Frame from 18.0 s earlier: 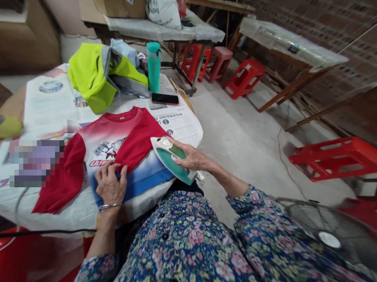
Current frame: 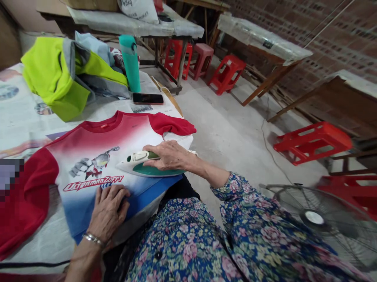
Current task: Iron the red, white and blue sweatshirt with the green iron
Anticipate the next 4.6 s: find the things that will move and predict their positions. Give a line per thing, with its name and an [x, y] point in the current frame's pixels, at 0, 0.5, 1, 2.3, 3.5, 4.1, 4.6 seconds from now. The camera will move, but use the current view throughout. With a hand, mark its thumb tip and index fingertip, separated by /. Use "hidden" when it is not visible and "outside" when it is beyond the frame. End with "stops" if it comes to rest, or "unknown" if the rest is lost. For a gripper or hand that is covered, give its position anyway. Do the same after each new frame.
green and white iron: [151, 164] [159, 159] [159, 162] [156, 128] hidden [134, 181] [138, 199]
red, white and blue sweatshirt: [112, 168] [109, 147] [113, 148] [114, 173] stops
left hand: [122, 199]/[128, 199] [165, 116]/[162, 115] [176, 115]/[178, 114] [125, 153]/[113, 139] [162, 190]/[168, 175] [137, 222]/[140, 208] [133, 229]/[138, 214]
right hand: [142, 165]/[142, 154] [141, 165]/[141, 157] [140, 170]/[142, 162] [143, 118]/[148, 111] unknown

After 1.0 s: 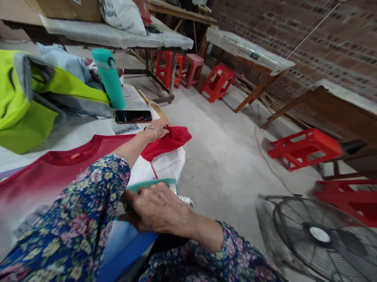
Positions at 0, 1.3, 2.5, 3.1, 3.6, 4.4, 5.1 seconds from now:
green and white iron: [147, 200] [143, 154] hidden [111, 234] [116, 264] [91, 183] [121, 144]
red, white and blue sweatshirt: [88, 184] [80, 232] stops
left hand: [167, 133]/[170, 130] [107, 184]/[92, 167] [153, 229]/[160, 208] outside/[120, 269] outside/[121, 272] [119, 236]/[103, 226] [122, 233]/[107, 218]
right hand: [119, 218]/[125, 202] [126, 145]/[133, 134] unknown

